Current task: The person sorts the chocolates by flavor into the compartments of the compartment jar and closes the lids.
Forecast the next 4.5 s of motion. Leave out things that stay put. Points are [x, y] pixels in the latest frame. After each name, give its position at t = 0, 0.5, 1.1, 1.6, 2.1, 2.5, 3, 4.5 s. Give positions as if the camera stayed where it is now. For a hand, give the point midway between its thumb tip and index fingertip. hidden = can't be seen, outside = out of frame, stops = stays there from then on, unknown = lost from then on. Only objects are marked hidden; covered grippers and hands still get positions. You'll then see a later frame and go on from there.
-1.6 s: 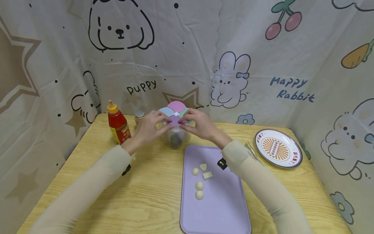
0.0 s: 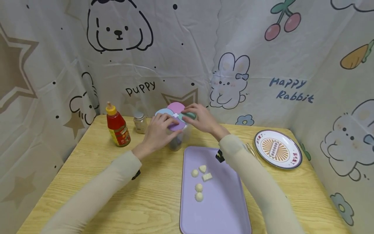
metal tongs: [251, 151] [251, 151] [251, 151] [251, 151] [251, 151] [251, 151] [251, 151] [258, 169]
left hand: [180, 127] [167, 122] [168, 121] [169, 123] [170, 120] [170, 116] [171, 110] [171, 110]
right hand: [182, 116] [184, 122] [179, 126] [178, 125] [179, 121] [183, 117] [186, 111] [260, 168]

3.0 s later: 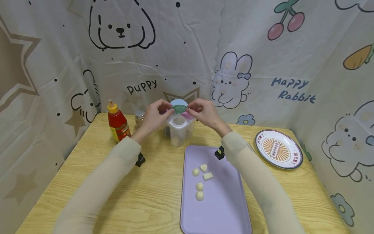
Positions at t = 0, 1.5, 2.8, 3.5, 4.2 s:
metal tongs: [251, 147] [260, 169] [249, 167] [229, 176] [225, 179]
right hand: [187, 110] [261, 168] [254, 171] [236, 177] [234, 182]

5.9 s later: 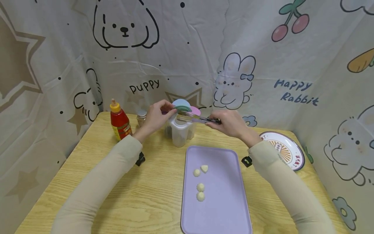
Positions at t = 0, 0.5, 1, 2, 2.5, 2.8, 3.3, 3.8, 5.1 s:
metal tongs: [198, 119] [209, 124] [224, 145] [223, 169] [225, 167] [226, 157] [215, 131] [200, 119] [222, 160]
rectangular white chocolate: [181, 117] [179, 139] [179, 139] [179, 139] [179, 139] [179, 139] [179, 139] [179, 139] hidden
heart-shaped white chocolate: [205, 168] [205, 168] [205, 168] [204, 168] [207, 164] [207, 154] [195, 127] [182, 118] hidden
right hand: [207, 123] [218, 129] [231, 149] [229, 171] [232, 170] [234, 162] [222, 136] [208, 125] [229, 163]

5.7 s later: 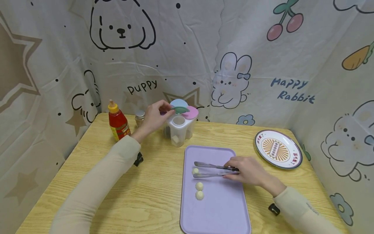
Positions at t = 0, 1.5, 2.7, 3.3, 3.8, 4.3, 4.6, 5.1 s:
metal tongs: [216, 170] [214, 135] [209, 124] [228, 159] [223, 181] [221, 184] [220, 184] [219, 181]
round white chocolate: [196, 171] [194, 132] hidden hidden hidden hidden hidden hidden
right hand: [223, 172] [221, 139] [217, 128] [235, 162] [230, 182] [228, 185] stops

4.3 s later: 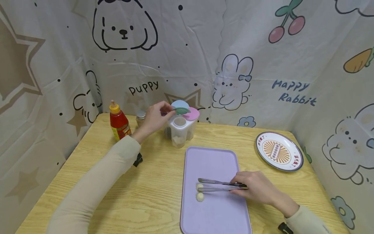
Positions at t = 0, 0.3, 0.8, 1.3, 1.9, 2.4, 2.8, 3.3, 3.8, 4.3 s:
metal tongs: [221, 186] [220, 186] [220, 183] [220, 157] [205, 126] [198, 120] [204, 122] [220, 145] [226, 175] [224, 197]
round white chocolate: [199, 187] [199, 186] [202, 182] [202, 155] [188, 122] [181, 118] hidden hidden hidden hidden
right hand: [229, 187] [227, 187] [227, 185] [228, 161] [213, 130] [206, 124] [213, 126] [228, 147] [233, 178] [231, 198]

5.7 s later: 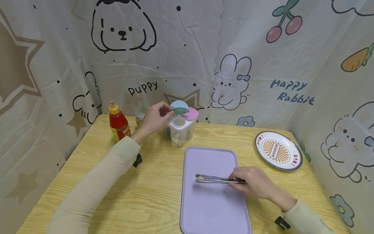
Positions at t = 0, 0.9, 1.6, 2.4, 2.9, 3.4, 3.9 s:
metal tongs: [220, 179] [204, 130] [196, 119] [225, 125] [246, 143] [254, 155] [254, 160]
round white chocolate: [200, 178] [184, 128] [179, 118] hidden hidden hidden hidden
right hand: [228, 182] [212, 134] [205, 123] [230, 131] [251, 149] [258, 161] [256, 164]

